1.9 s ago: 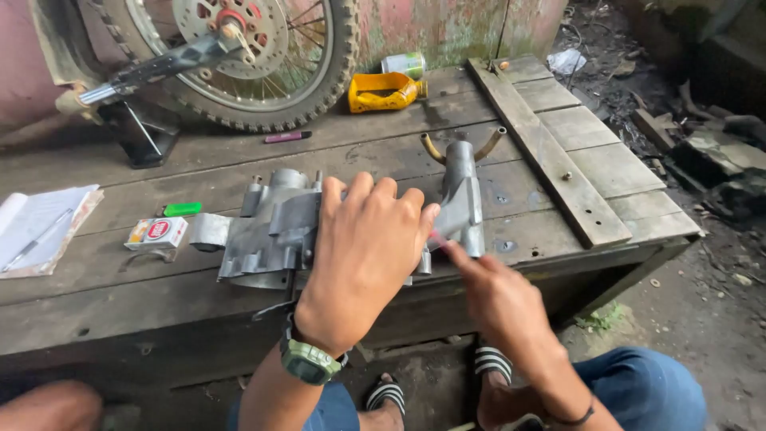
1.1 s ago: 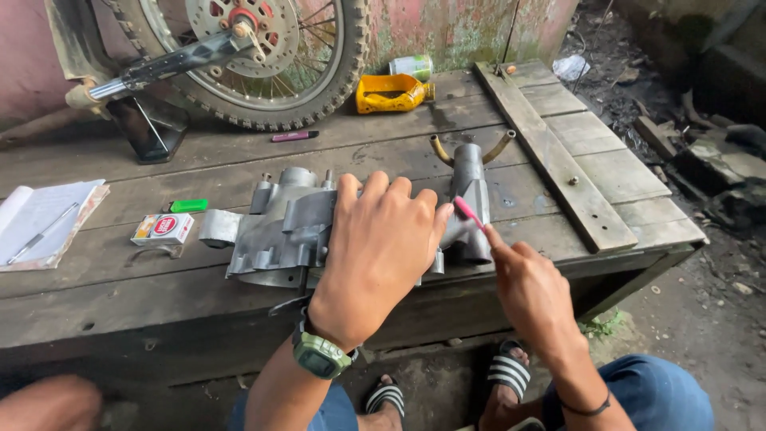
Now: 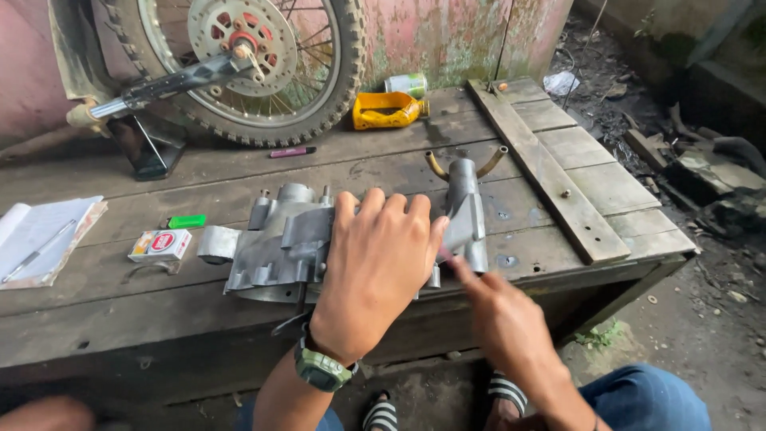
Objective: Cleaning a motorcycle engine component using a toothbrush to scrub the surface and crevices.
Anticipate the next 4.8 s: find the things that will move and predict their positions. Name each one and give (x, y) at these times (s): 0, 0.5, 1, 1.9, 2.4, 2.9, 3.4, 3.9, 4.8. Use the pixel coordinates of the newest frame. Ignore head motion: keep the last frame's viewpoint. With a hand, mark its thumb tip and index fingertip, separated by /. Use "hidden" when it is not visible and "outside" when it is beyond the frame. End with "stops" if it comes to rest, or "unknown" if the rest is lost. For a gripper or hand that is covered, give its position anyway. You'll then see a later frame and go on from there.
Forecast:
pink toothbrush: (448, 256) (453, 244) (459, 241) (442, 262) (465, 239) (468, 235) (472, 231) (469, 232) (462, 234)
left hand: (445, 225)/(418, 229) (440, 223)/(415, 232) (442, 220)/(419, 228) (434, 222)/(420, 225) (420, 219)/(418, 229) (416, 223)/(416, 229) (414, 218)/(416, 229) (421, 220)/(416, 228) (437, 226)/(418, 224)
right hand: (482, 306)/(450, 253) (487, 298)/(464, 252) (494, 295)/(472, 249) (483, 307)/(450, 263) (498, 292)/(477, 245) (476, 311)/(447, 268) (503, 274)/(483, 235) (472, 311)/(446, 267) (491, 276)/(476, 243)

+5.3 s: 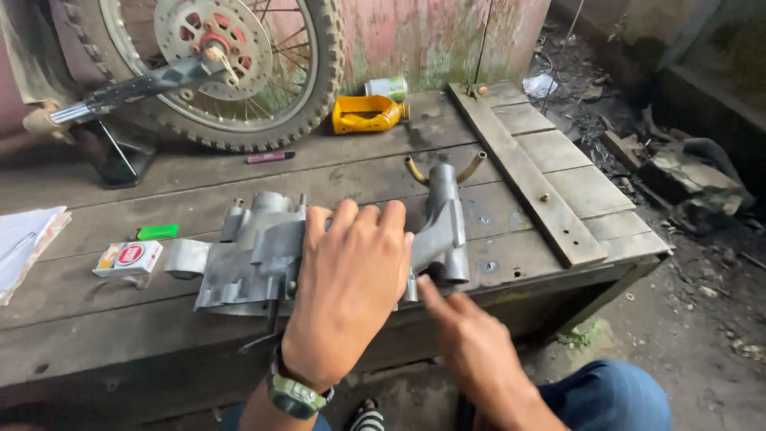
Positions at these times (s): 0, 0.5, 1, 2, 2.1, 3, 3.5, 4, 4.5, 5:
pink toothbrush: (436, 250) (430, 258) (436, 257) (437, 260) (410, 299) (426, 264) (427, 249) (469, 222) (467, 221) (430, 252)
right hand: (447, 335)/(424, 281) (474, 305)/(441, 261) (476, 311)/(451, 263) (477, 315)/(453, 265) (452, 352)/(418, 297) (477, 325)/(442, 269) (478, 286)/(440, 246) (494, 199)/(515, 217) (492, 195)/(510, 213) (451, 222)/(471, 234)

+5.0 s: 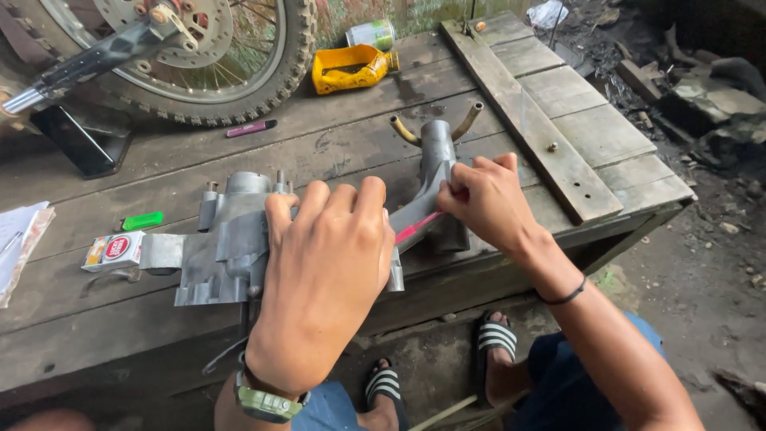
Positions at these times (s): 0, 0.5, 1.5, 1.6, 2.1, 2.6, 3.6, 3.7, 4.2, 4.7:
pink toothbrush: (423, 223) (463, 182) (460, 174) (463, 175) (416, 227) (454, 185) (457, 185) (430, 216) (443, 198) (436, 207)
right hand: (444, 188)/(466, 200) (496, 153)/(511, 168) (486, 145)/(499, 166) (493, 149)/(502, 163) (436, 194)/(453, 201) (485, 161)/(497, 176) (490, 164)/(503, 180) (469, 181)/(475, 206) (474, 169)/(485, 191) (472, 180)/(482, 194)

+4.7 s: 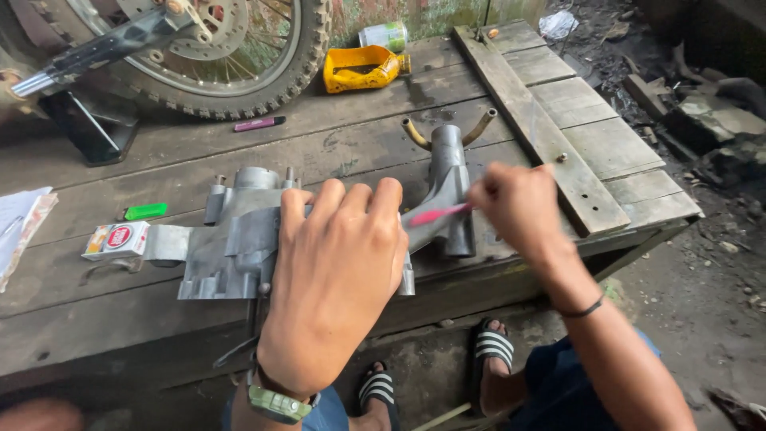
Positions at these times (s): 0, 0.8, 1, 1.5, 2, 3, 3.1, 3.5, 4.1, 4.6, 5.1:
pink toothbrush: (445, 212) (431, 228) (455, 205) (432, 224) (462, 199) (450, 205) (456, 201) (442, 215) (462, 199) (430, 230) (460, 198)
left hand: (385, 217)/(385, 224) (390, 216)/(389, 221) (383, 215)/(385, 227) (386, 216)/(387, 222) (386, 214)/(387, 223) (408, 216)/(390, 219) (409, 216)/(390, 219) (413, 214)/(391, 221) (411, 216)/(389, 222) (408, 217)/(392, 215) (394, 208)/(388, 218)
right hand: (483, 187)/(493, 201) (456, 200)/(478, 213) (490, 180)/(503, 193) (458, 198)/(477, 209) (492, 174)/(514, 188) (480, 180)/(499, 193) (492, 174)/(504, 191) (471, 191)/(487, 202) (501, 180)/(514, 194) (450, 206)/(467, 215) (495, 176)/(511, 192)

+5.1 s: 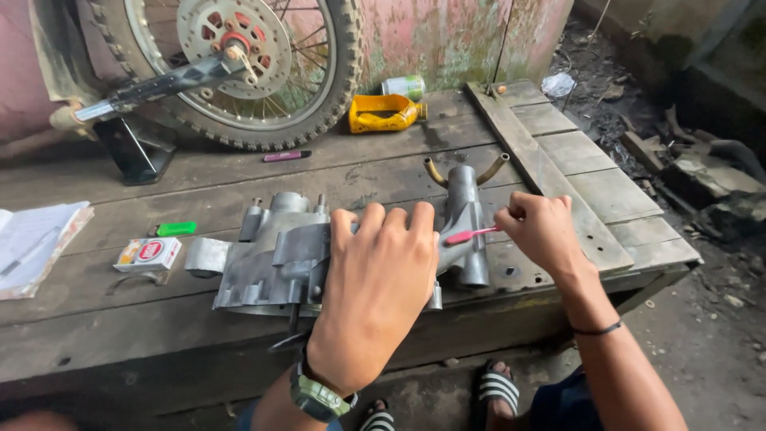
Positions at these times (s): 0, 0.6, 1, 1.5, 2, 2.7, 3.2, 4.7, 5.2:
pink toothbrush: (474, 233) (469, 239) (484, 232) (455, 261) (475, 225) (470, 235) (466, 241) (451, 247) (444, 258)
left hand: (426, 232)/(419, 240) (410, 239)/(420, 245) (412, 237)/(420, 241) (412, 238)/(420, 243) (421, 235)/(420, 243) (423, 240)/(421, 243) (425, 234)/(422, 245) (426, 238)/(421, 242) (421, 240)/(419, 244)
right hand: (507, 216)/(522, 231) (499, 219)/(512, 233) (514, 217)/(524, 231) (482, 240)/(500, 252) (501, 252)/(506, 254) (474, 321)/(446, 277) (501, 296)/(483, 251) (492, 303)/(471, 256) (488, 305)/(461, 262)

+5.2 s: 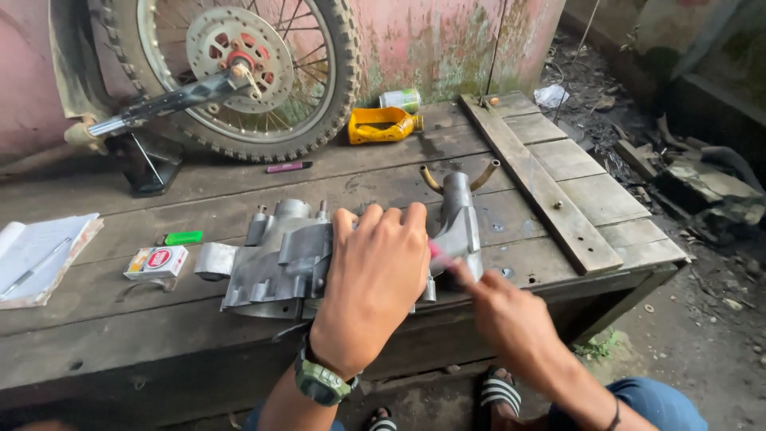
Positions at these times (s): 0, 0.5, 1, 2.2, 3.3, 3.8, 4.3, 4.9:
pink toothbrush: (442, 256) (439, 264) (462, 243) hidden (460, 245) (463, 245) (466, 245) (458, 248)
left hand: (417, 234)/(415, 238) (419, 237)/(415, 238) (418, 234)/(412, 243) (428, 234)/(414, 240) (431, 229)/(413, 246) (433, 230)/(414, 247) (432, 231)/(411, 255) (432, 231)/(411, 252)
right hand: (484, 301)/(458, 260) (473, 314)/(451, 269) (501, 288)/(480, 246) (471, 331)/(446, 284) (491, 281)/(474, 256) (467, 329)/(443, 288) (495, 286)/(481, 253) (500, 296)/(478, 256)

